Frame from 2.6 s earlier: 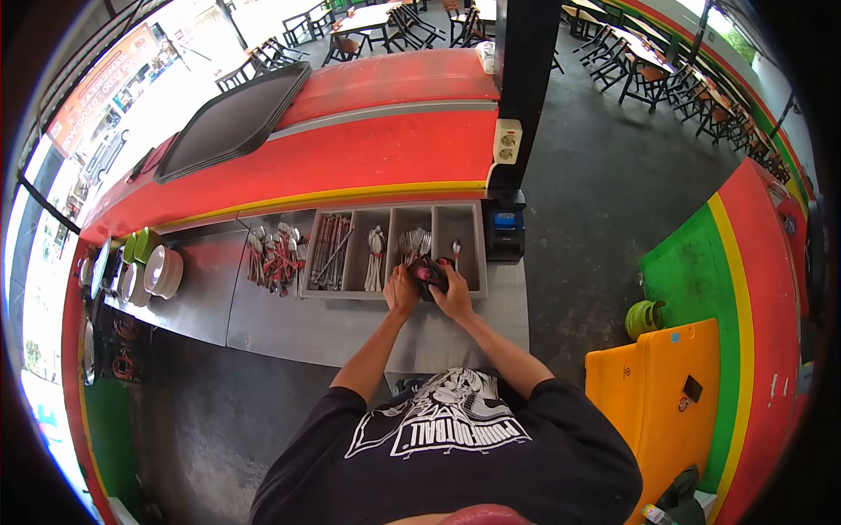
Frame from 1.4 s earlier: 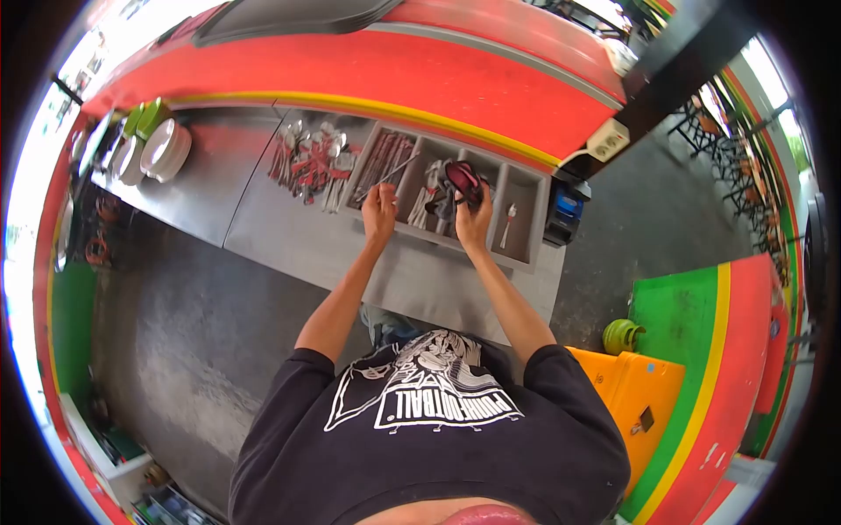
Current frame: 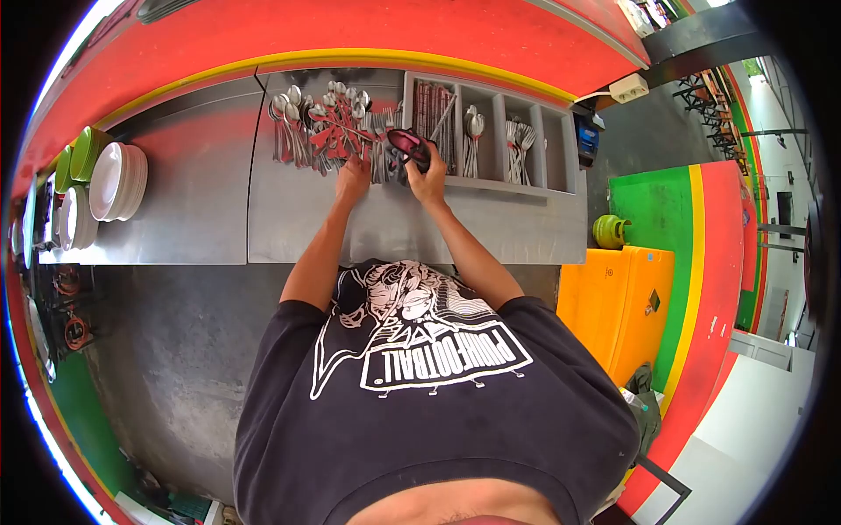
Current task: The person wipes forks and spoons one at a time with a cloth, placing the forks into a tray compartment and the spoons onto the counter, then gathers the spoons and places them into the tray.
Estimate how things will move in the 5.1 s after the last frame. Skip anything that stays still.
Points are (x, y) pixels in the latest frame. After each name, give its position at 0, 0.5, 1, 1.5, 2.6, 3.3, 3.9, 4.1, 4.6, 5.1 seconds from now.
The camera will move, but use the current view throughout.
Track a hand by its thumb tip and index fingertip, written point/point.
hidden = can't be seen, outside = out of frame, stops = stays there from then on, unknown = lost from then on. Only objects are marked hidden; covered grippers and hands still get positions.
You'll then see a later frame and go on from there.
dark grey and pink cloth: (410, 148) (435, 132) (483, 96) (556, 97) (567, 89) (553, 103) (537, 130) (536, 147) (527, 136) (466, 142)
metal fork: hidden (366, 129) (473, 71) (551, 127) (550, 116) (548, 108) (545, 101) (548, 124) (507, 168) (473, 109)
left hand: (367, 160)/(359, 162) (368, 137)/(370, 151) (455, 116)/(455, 116) (547, 135)/(546, 143) (544, 125)/(542, 130) (533, 126)/(533, 123) (511, 141)/(511, 138) (510, 163)/(518, 171) (500, 170)/(486, 189) (445, 152)/(445, 154)
right hand: (408, 155)/(416, 141) (447, 129)/(448, 120) (477, 119)/(495, 96) (557, 113)/(565, 95) (567, 107)/(566, 87) (558, 122)/(555, 104) (543, 152)/(548, 129) (538, 170)/(542, 148) (529, 154)/(538, 135) (473, 165)/(477, 138)

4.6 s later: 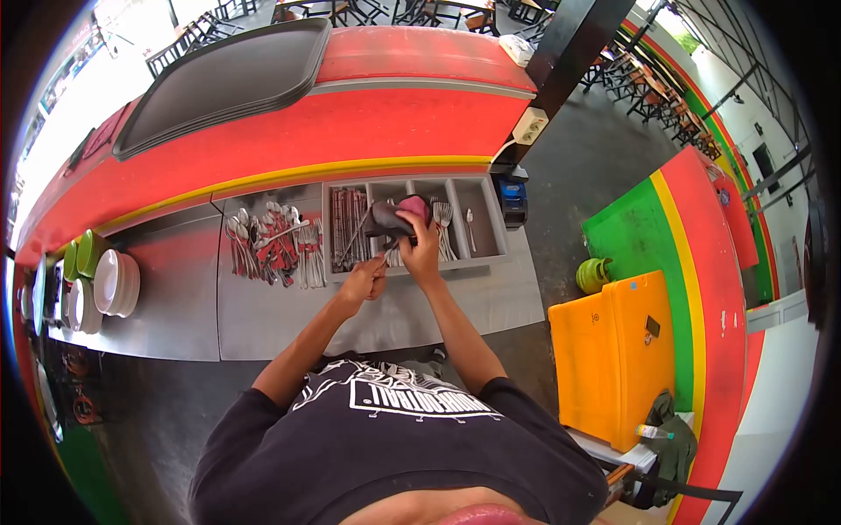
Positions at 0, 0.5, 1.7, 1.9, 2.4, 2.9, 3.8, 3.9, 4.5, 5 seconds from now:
dark grey and pink cloth: (397, 218) (345, 239) (412, 235) (442, 225) (456, 231) (469, 225) (408, 244) (367, 250) (324, 268) (305, 238)
metal fork: (388, 252) (356, 207) (426, 207) (447, 206) (448, 254) (438, 224) hidden hidden hidden hidden
metal fork: hidden hidden hidden hidden hidden hidden hidden hidden (298, 272) (292, 216)
left hand: (381, 255)/(372, 276) (337, 251)/(341, 252) (409, 250)/(407, 268) (427, 239)/(419, 268) (442, 252)/(438, 279) (444, 239)/(439, 246) (313, 264)/(316, 265) (305, 272)/(299, 272) (305, 275)/(304, 282) (294, 249)/(301, 259)
right hand: (406, 233)/(404, 213) (357, 257)/(351, 234) (417, 248)/(434, 221) (448, 232)/(461, 214) (462, 227)/(454, 224) (476, 222)/(477, 218) (414, 245)/(418, 232) (375, 250)/(378, 234) (327, 263)/(331, 253) (299, 247)/(307, 243)

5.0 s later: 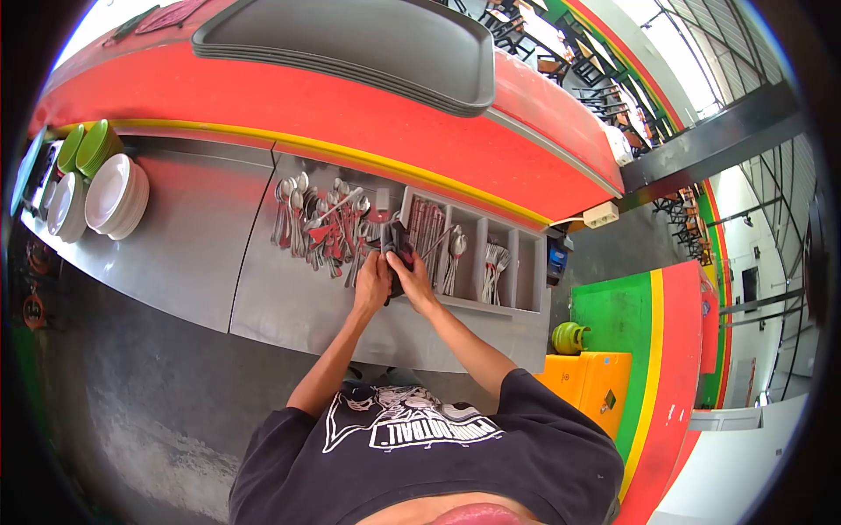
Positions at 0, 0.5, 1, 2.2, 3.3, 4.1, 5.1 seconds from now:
dark grey and pink cloth: (396, 247) (472, 249) (528, 257) (530, 276) (531, 273) (550, 283) (556, 268)
metal fork: (393, 220) (480, 232) (519, 286) (526, 290) (527, 304) (545, 297) (544, 294)
left hand: (385, 256)/(386, 267) (462, 279)/(457, 283) (512, 298)/(506, 306) (530, 306)/(518, 309) (524, 320)/(511, 323) (545, 301)/(538, 315) (542, 308)/(534, 309)
right hand: (389, 256)/(392, 251) (475, 238)/(471, 237) (525, 255)/(526, 253) (532, 267)/(527, 263) (528, 267)/(530, 265) (551, 278)/(548, 278) (560, 260)/(557, 257)

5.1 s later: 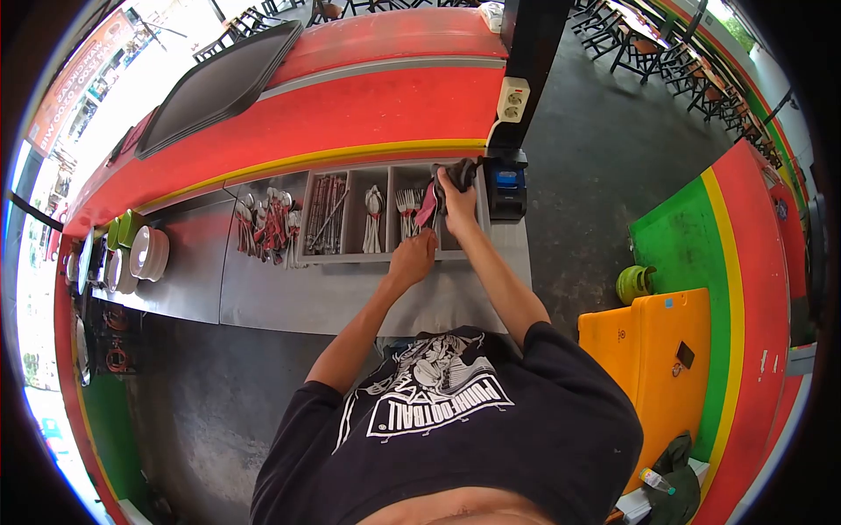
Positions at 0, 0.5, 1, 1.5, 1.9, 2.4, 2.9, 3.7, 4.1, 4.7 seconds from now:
dark grey and pink cloth: (447, 184) (445, 203) (429, 206) (441, 201) (382, 241) (372, 242) (427, 237) (427, 237) (426, 247) (345, 266)
metal fork: (432, 219) (423, 191) (421, 200) (415, 224) (386, 207) (356, 266) (367, 262) (399, 217) hidden hidden
left hand: (433, 237)/(429, 242) (415, 222)/(420, 239) (414, 241)/(405, 249) (395, 248)/(395, 263) (366, 256)/(369, 279) (354, 276)/(359, 289) (362, 283)/(369, 297) (405, 238)/(402, 249) (404, 244)/(393, 237) (291, 255)/(296, 258)
right hand: (439, 171)/(448, 170) (442, 195)/(441, 197) (419, 198)/(425, 198) (451, 182)/(458, 181) (376, 239)/(380, 241) (363, 228)/(375, 222) (420, 223)/(435, 224) (424, 229)/(432, 231) (424, 243)/(429, 244) (344, 258)/(352, 254)

